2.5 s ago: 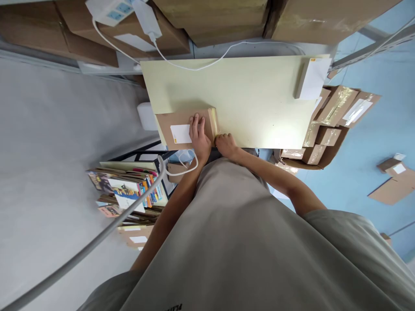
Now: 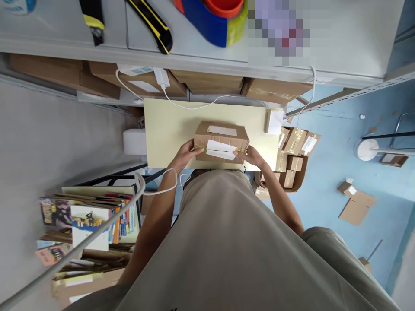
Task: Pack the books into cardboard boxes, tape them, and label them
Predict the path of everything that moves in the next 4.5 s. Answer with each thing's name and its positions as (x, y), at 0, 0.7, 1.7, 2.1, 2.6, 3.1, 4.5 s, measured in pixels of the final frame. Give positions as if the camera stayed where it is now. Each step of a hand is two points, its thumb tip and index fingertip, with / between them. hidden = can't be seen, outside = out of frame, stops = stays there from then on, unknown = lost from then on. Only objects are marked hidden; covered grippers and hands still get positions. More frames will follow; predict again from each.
small cardboard box with white labels: (220, 143) (224, 131) stops
white label sheet: (275, 122) (275, 122) (272, 122) (275, 132) (273, 140) (263, 148) (205, 147)
left hand: (206, 148)/(204, 140) (212, 134)/(208, 123) (262, 137)/(267, 125) (261, 137)/(266, 124) (259, 142)/(264, 129) (261, 138)/(256, 150) (178, 151)/(186, 151)

